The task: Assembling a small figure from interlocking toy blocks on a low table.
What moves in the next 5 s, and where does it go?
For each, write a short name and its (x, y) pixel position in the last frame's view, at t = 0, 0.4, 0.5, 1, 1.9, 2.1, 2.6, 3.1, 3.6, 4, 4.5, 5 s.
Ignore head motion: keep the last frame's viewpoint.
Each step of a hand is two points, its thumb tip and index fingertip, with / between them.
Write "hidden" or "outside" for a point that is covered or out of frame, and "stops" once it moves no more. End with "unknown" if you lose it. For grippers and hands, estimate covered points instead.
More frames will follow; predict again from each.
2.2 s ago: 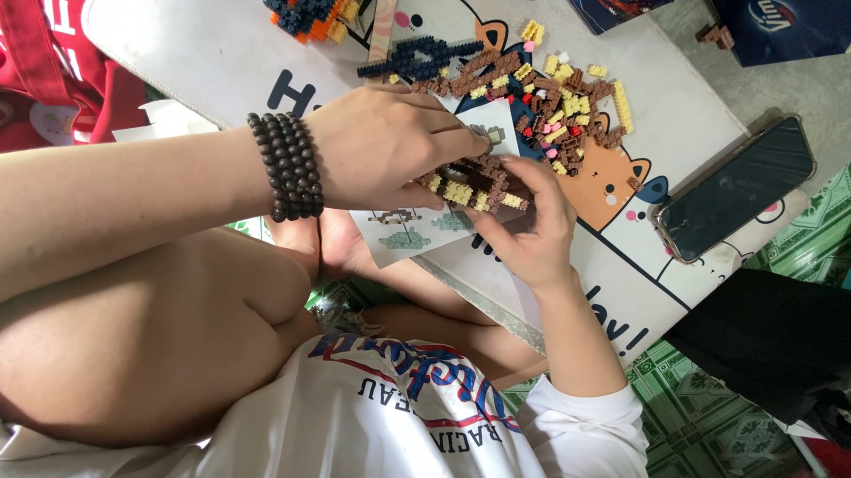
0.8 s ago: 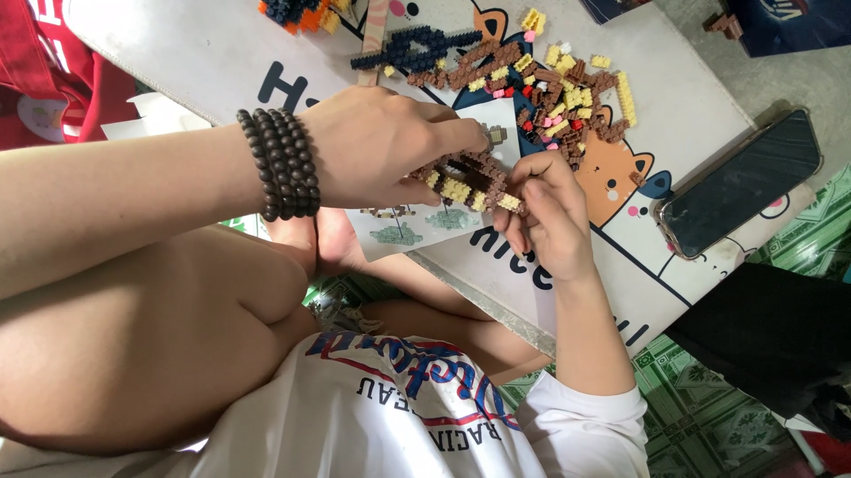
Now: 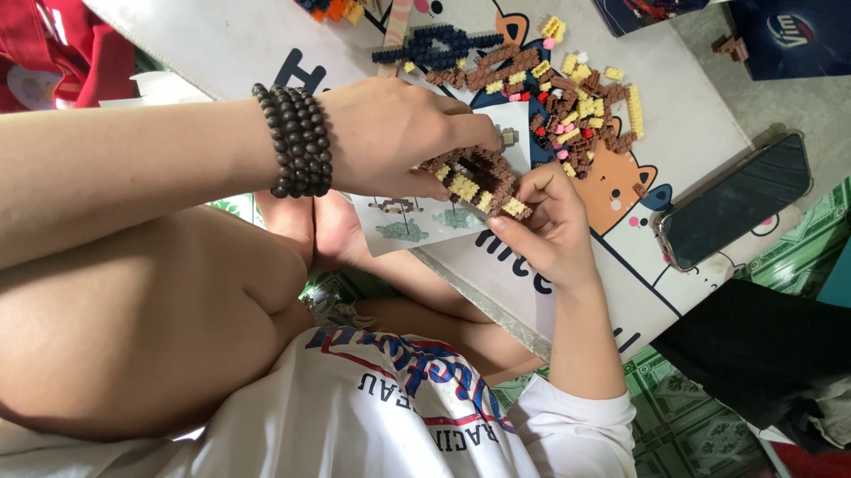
left hand: (441, 191)/(490, 143) (441, 193)/(493, 144) (441, 194)/(494, 146) (441, 195)/(492, 144) (445, 202)/(497, 145) (445, 202)/(497, 146) (448, 201)/(497, 145) (451, 200)/(504, 137) (450, 197)/(502, 138) (456, 195)/(498, 137) (463, 188)/(498, 127) (465, 193)/(501, 137)
right hand: (494, 218)/(523, 207) (496, 218)/(523, 208) (496, 218)/(524, 208) (494, 219)/(522, 209) (495, 219)/(523, 208) (496, 219)/(523, 209) (495, 221)/(522, 207) (505, 211)/(527, 199) (504, 209)/(525, 199) (506, 208)/(525, 198) stops

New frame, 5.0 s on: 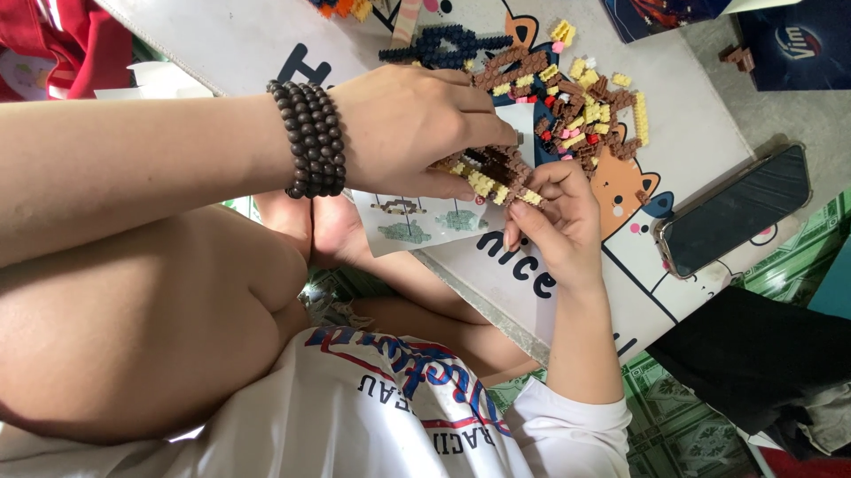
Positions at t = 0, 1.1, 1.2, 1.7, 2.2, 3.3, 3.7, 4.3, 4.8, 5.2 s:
brown and yellow block monkey figure: (487, 169) (485, 166) (484, 166) (485, 166) (483, 167) (485, 167) (481, 166) (473, 157) (491, 176) (518, 189)
left hand: (470, 193)/(509, 137) (459, 174)/(507, 134) (460, 174)/(506, 133) (456, 173)/(498, 133) (460, 185)/(508, 137) (455, 168)/(484, 136) (457, 177)/(486, 130) (481, 131)/(453, 126) (496, 165)/(487, 142) (512, 213)/(531, 173)
right hand: (515, 204)/(531, 192) (500, 199)/(523, 189) (500, 199)/(523, 190) (496, 199)/(523, 190) (488, 207)/(527, 175) (493, 194)/(492, 182) (494, 194)/(490, 181) (494, 188)/(502, 160) (487, 212)/(541, 172) (506, 223)/(542, 216)

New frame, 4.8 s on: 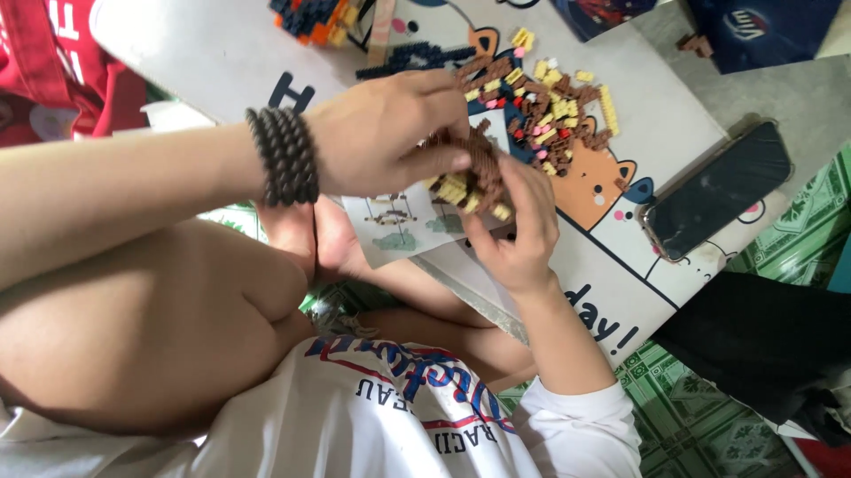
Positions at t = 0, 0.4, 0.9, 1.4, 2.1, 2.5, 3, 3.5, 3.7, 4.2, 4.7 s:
brown and yellow block monkey figure: (465, 173) (487, 181) (514, 197) (525, 209) (515, 206) (513, 201) (511, 194) (507, 185) (504, 183) (500, 190) (490, 200)
left hand: (466, 160)/(458, 142) (480, 200)/(493, 163) (500, 205)/(510, 186) (505, 226)/(517, 194) (493, 234)/(508, 195) (491, 202)/(508, 196) (493, 213)/(502, 187) (493, 217)/(498, 178) (488, 212)/(502, 201) (484, 235)/(503, 212) (467, 205)/(493, 203)
right hand: (468, 208)/(511, 165) (485, 216)/(514, 204) (496, 243)/(558, 178) (507, 250)/(565, 186) (493, 260)/(562, 195) (485, 259)/(532, 211) (488, 261)/(537, 224) (489, 249)/(517, 238) (484, 248)/(510, 246) (480, 253)/(509, 248) (475, 267)/(495, 255)

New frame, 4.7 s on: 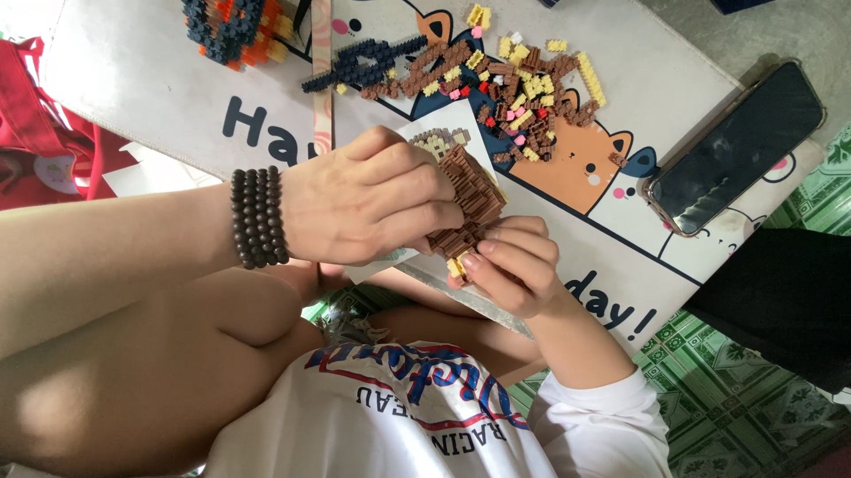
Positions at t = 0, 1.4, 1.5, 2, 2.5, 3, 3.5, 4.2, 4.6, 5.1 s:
brown and yellow block monkey figure: (456, 202) (430, 185) (430, 183) (426, 187) (435, 183) (434, 184) (411, 151) stops
printed paper instruction sheet: (439, 137) (439, 137) (439, 137) (439, 137) (439, 137) (439, 137) (379, 199) stops
left hand: (424, 215)/(458, 206) (434, 213)/(447, 155) (429, 205)/(444, 151) (429, 209)/(436, 161) (441, 200)/(456, 162) (430, 194)/(451, 163) (411, 172)/(418, 125) stops
right hand: (454, 272)/(472, 258) (488, 195)/(487, 174) (486, 200)/(485, 179) (460, 197)/(465, 189) (466, 191)/(476, 183) (514, 176)/(486, 179) (497, 179)/(469, 189) stops

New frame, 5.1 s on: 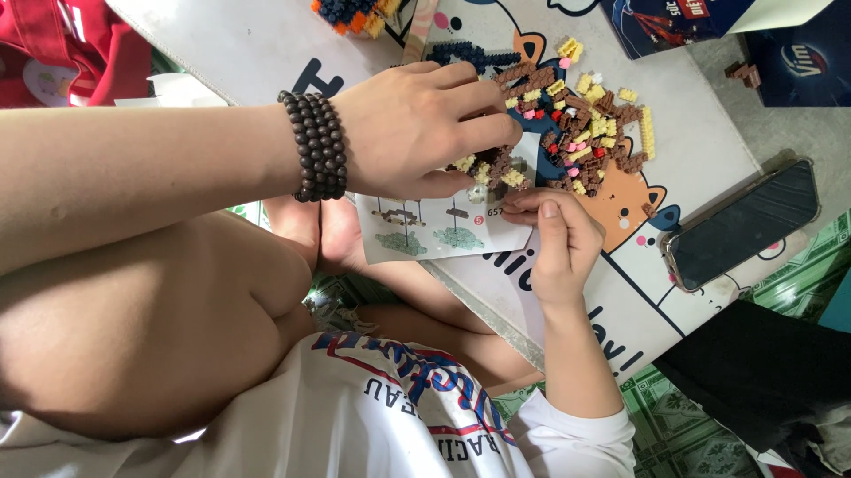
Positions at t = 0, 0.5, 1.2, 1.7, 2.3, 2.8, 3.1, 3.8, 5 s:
brown and yellow block monkey figure: (481, 161) (479, 163) (489, 183) (491, 187) (491, 186) (490, 186) (490, 187) (492, 187) (513, 202)
printed paper instruction sheet: (443, 200) (446, 208) (445, 225) (452, 236) stops
left hand: (471, 175)/(499, 138) (479, 182)/(503, 141) (492, 184)/(497, 164) (492, 190)/(501, 171) (491, 183)/(499, 168) (492, 188)/(502, 165) (489, 187)/(504, 168) (490, 187)/(500, 169) (513, 192)/(494, 191)
right hand: (547, 204)/(518, 204) (517, 221)/(530, 193) (513, 211)/(503, 196) (521, 214)/(534, 190) (523, 207)/(529, 192) (522, 208)/(529, 191) (522, 209)/(529, 190) (520, 209)/(527, 191) (516, 210)/(527, 205)

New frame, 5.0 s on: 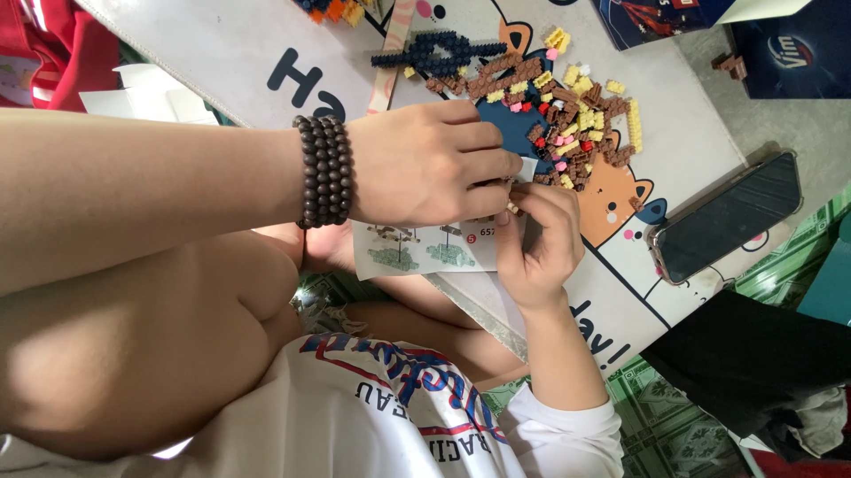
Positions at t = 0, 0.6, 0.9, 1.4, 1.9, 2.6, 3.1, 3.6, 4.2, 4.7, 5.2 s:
brown and yellow block monkey figure: (503, 199) (490, 195) (488, 203) (499, 186) (516, 186) (504, 210) (498, 213) (506, 223) (503, 220) (470, 198) (451, 213)
left hand: (503, 189)/(484, 188) (493, 191)/(489, 183) (481, 215)/(518, 192) (496, 228)/(513, 229) (516, 231)/(564, 153) (498, 224)/(539, 192) (504, 244)/(556, 185) (505, 246)/(552, 193) (509, 242)/(558, 193) (504, 176)/(517, 133) (498, 166)/(498, 190)
right hand: (506, 207)/(518, 201) (500, 206)/(513, 194) (488, 218)/(517, 196) (477, 238)/(532, 184) (489, 235)/(539, 195) (467, 236)/(538, 196) (485, 254)/(551, 200) (492, 261)/(548, 207) (490, 244)/(549, 211) (511, 220)/(534, 176) (519, 222)/(532, 196)

